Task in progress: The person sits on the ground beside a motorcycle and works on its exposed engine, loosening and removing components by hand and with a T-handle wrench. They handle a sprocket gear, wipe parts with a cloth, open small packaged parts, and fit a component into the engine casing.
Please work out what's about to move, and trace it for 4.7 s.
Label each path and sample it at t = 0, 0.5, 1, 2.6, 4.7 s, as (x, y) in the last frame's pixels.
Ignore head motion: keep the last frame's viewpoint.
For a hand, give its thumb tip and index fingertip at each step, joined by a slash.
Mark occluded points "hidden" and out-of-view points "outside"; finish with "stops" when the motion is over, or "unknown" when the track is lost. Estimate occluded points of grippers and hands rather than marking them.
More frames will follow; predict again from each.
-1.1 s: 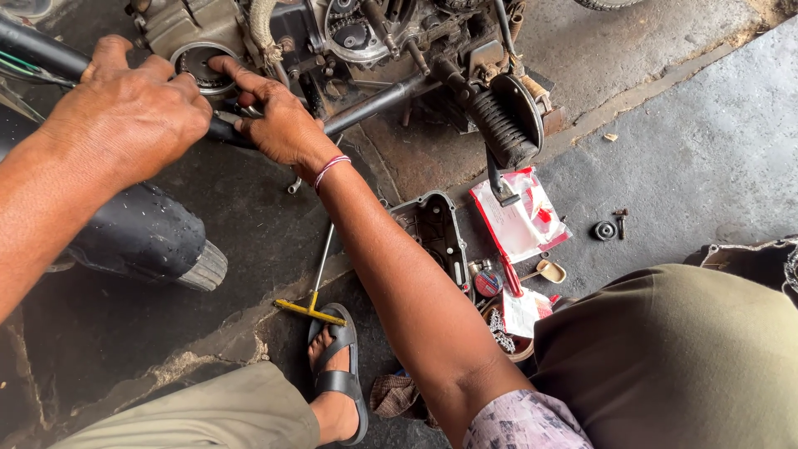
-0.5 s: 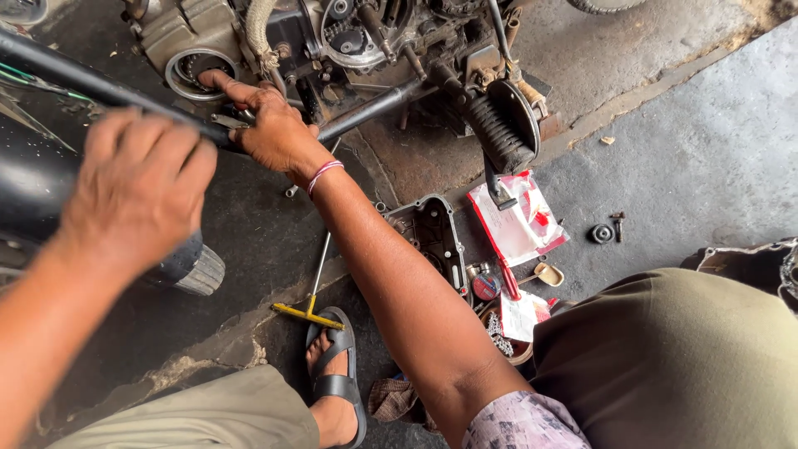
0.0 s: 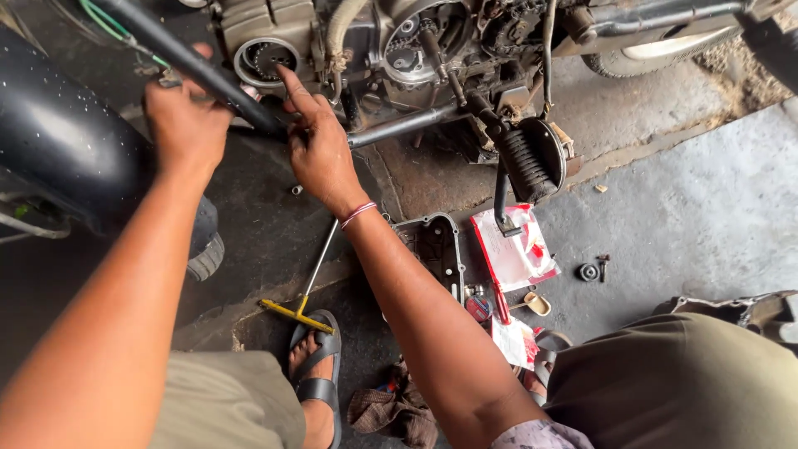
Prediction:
brown checked cloth: (390, 413) (390, 413) (390, 413) (390, 413) (415, 435)
small dark sprocket gear: (271, 60) (277, 69) (281, 70) (280, 73) hidden
left hand: (242, 96)/(208, 69) (263, 81)/(214, 56) (261, 72)/(229, 66) (265, 79)/(223, 54) unknown
right hand: (302, 137)/(282, 66) (306, 142)/(281, 66) (304, 141)/(273, 62) (280, 114)/(290, 68) (417, 402)/(420, 392)

